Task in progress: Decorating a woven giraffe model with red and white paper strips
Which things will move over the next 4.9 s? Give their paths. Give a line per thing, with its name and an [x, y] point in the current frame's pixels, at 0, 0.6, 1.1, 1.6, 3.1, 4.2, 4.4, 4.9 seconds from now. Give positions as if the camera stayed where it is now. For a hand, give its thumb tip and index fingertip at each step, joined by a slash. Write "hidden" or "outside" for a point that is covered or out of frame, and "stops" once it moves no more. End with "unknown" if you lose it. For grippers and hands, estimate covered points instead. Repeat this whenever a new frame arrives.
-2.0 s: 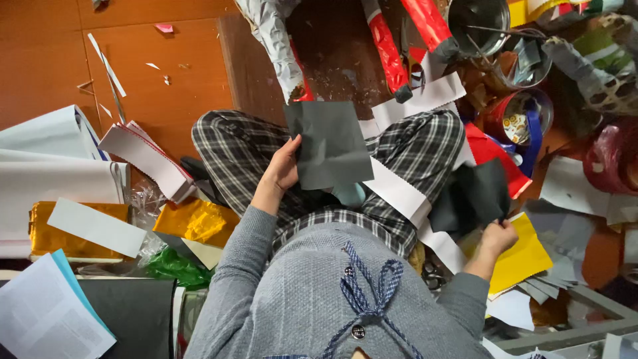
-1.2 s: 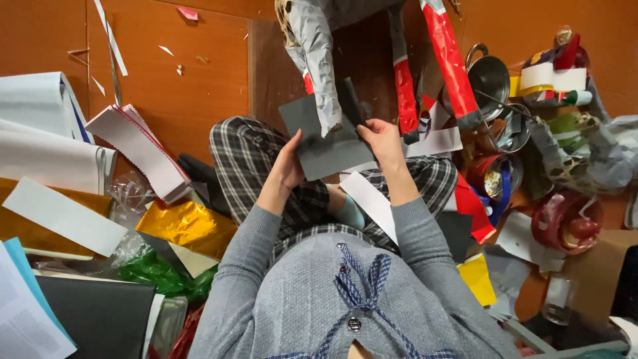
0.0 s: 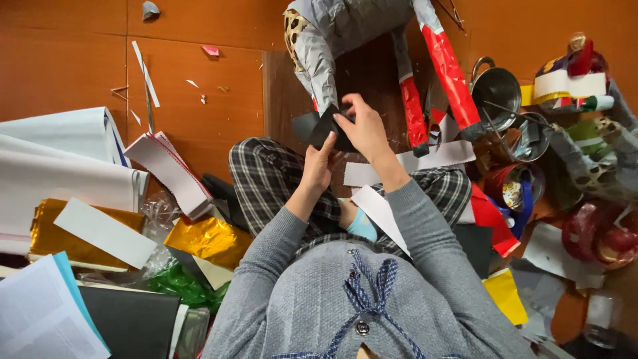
woven giraffe model: [349, 30] [348, 38] [350, 38] [344, 47] [341, 58] [378, 33] [372, 31] [364, 31]
black paper square: [324, 130] [340, 131] [345, 130] [351, 149] [329, 148] [321, 145] stops
red and white paper strip: hidden hidden hidden hidden hidden [489, 144] [496, 117] [458, 142]
left hand: [335, 133]/[330, 130] [344, 103]/[318, 105] [352, 104]/[324, 90] [353, 125]/[334, 118] [343, 124]/[330, 117] [332, 116]/[329, 128] [320, 117]/[328, 126] [324, 114]/[323, 127]
right hand: [336, 117]/[344, 102] [334, 109]/[340, 96] [354, 105]/[352, 94] [347, 162]/[349, 162] [354, 150]/[353, 125] [506, 147]/[505, 148] [518, 103]/[518, 104] [467, 108]/[470, 106]

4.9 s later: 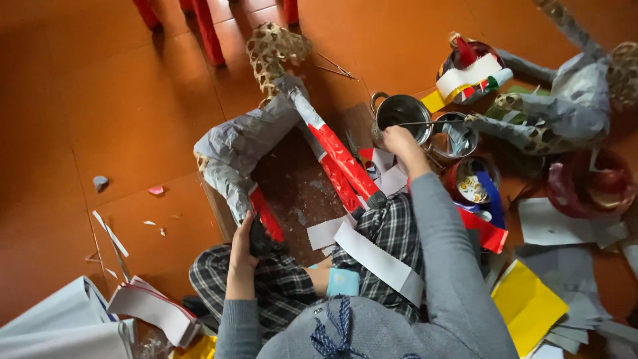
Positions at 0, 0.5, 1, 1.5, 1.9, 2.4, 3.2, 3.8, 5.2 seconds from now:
woven giraffe model: [254, 135] [251, 142] [254, 152] [254, 152] [254, 152] [254, 152] [254, 151] [253, 145] [244, 158]
black paper square: [259, 237] [266, 240] [268, 258] stops
red and white paper strip: [392, 172] [341, 245] [310, 267] [318, 253] [318, 233] [319, 228] [321, 226] [296, 193] [244, 188]
left hand: [251, 211]/[257, 221] [263, 216]/[269, 219] [218, 263]/[244, 253] [242, 245]/[247, 249] [246, 245]/[249, 249] [248, 244]/[251, 249] [265, 229]/[261, 223] [280, 232]/[269, 227] [280, 209]/[269, 181]
right hand: [383, 142]/[386, 139] [277, 223]/[267, 216] [244, 247]/[230, 243] [277, 266]/[282, 285] [277, 235]/[285, 228] [278, 227]/[283, 220] [284, 227]/[288, 219] [268, 240]/[267, 226] [258, 238]/[261, 219]

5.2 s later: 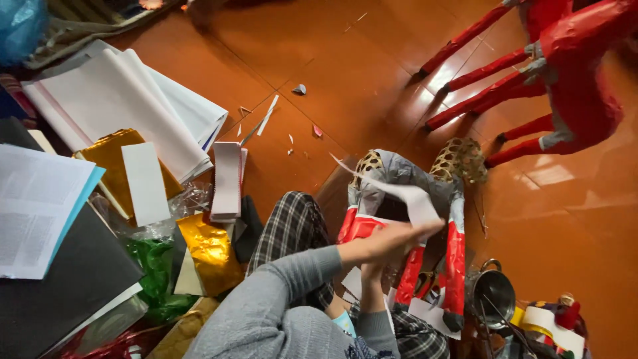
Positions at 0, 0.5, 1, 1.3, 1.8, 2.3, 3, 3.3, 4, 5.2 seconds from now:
red and white paper strip: [404, 199] [376, 219] [450, 263] [438, 247] [396, 233] [388, 192] [409, 234] [436, 243] [400, 227] [399, 215]
left hand: [410, 237]/[432, 217] [372, 228]/[364, 232] [371, 234]/[369, 234] [376, 240]/[360, 220] [374, 233]/[358, 211] [402, 211]/[414, 194] [375, 229]/[367, 225] [378, 229]/[367, 220] [371, 232]/[356, 212] [375, 216]/[364, 201]
right hand: [360, 229]/[372, 223] [376, 229]/[382, 228] [503, 282]/[517, 285] [418, 261]/[425, 257] [356, 210]/[353, 210] [364, 228]/[370, 219] [433, 252]/[438, 249] [438, 251]/[432, 263] [379, 231]/[374, 229] [380, 210]/[376, 217]

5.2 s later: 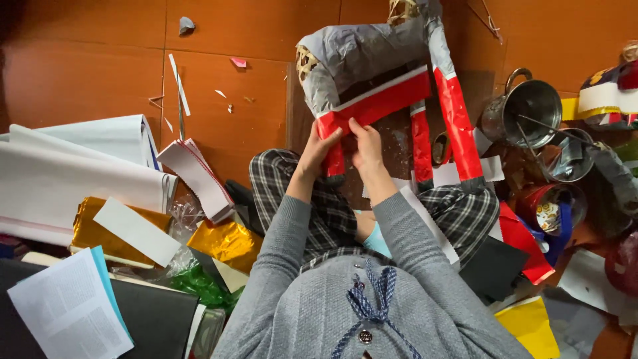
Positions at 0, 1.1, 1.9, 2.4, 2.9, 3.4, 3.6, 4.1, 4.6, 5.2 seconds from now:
woven giraffe model: [364, 55] [355, 41] [362, 46] [366, 44] [367, 40] [413, 24] [427, 35] [226, 127] [237, 102] [271, 92]
black paper square: [336, 181] [336, 181] [330, 179] [333, 175] [334, 174] [367, 158] [357, 246] [345, 277] [329, 222] [320, 179]
red and white paper strip: [371, 103] [323, 113] [315, 95] [320, 98] [323, 102] [366, 70] [364, 138] [326, 198] [302, 154] [304, 117]
white-backed paper strip: [429, 221] [429, 221] [429, 221] [429, 221] [429, 221] [429, 221] [429, 221] [429, 221] [429, 221] [442, 240]
left hand: [344, 126]/[327, 113] [355, 135]/[323, 107] [343, 93]/[322, 68] [321, 79]/[315, 61] [323, 65]/[313, 66] [332, 124]/[323, 117] [330, 176]/[327, 153] [278, 216]/[229, 177] [279, 179]/[237, 152] [252, 189]/[256, 194]
right hand: [347, 113]/[351, 118] [314, 87]/[321, 105] [339, 130]/[320, 136] [334, 124]/[322, 140] [328, 126]/[321, 138] [353, 112]/[346, 102] [338, 185]/[333, 146] [325, 222]/[335, 163] [314, 172]/[314, 145] [400, 203]/[410, 184]

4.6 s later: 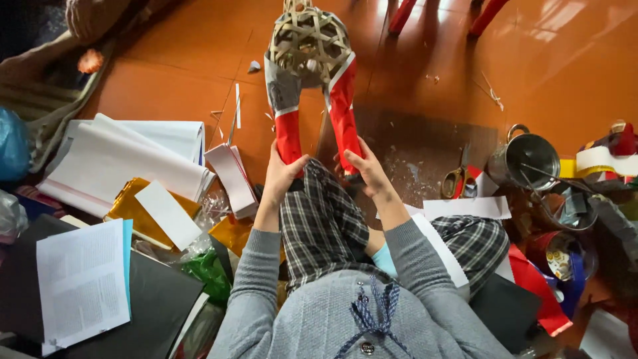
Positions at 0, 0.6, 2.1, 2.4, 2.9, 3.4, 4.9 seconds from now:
woven giraffe model: [309, 60] [310, 96] [316, 67] stops
white-backed paper strip: [439, 251] [440, 258] [382, 231] [382, 229] [398, 221] [392, 239] [392, 174]
left hand: [313, 155]/[283, 136] [280, 185]/[283, 190] [356, 207]/[362, 188] [387, 219]/[386, 220] [396, 234]/[390, 224] [399, 216]/[400, 223] [391, 196]/[384, 186]
right hand: [343, 153]/[345, 136] [411, 216]/[421, 200] [399, 219]/[394, 217] [402, 224]/[391, 218] [407, 223]/[407, 230] [378, 247]/[377, 241] [550, 194]/[553, 188]

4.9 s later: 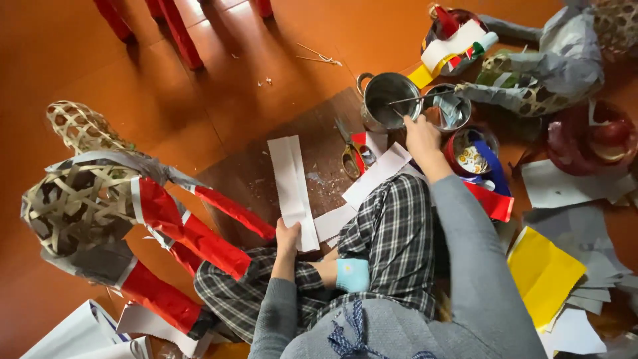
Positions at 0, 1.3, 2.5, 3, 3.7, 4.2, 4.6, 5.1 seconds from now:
white-backed paper strip: [292, 191] [290, 180] [282, 224] [289, 225] [296, 224] [291, 203] stops
thin glue stick: [401, 115] hidden hidden hidden hidden [311, 226] [274, 186] [343, 200]
left hand: [300, 222]/[290, 216] [309, 227]/[292, 224] [299, 235]/[288, 228] [303, 236]/[289, 227] [304, 233]/[302, 223] [324, 231]/[319, 222] [325, 237]/[321, 229] [315, 228]/[313, 220]
right hand: [408, 130]/[406, 123] [321, 214]/[307, 198] unknown

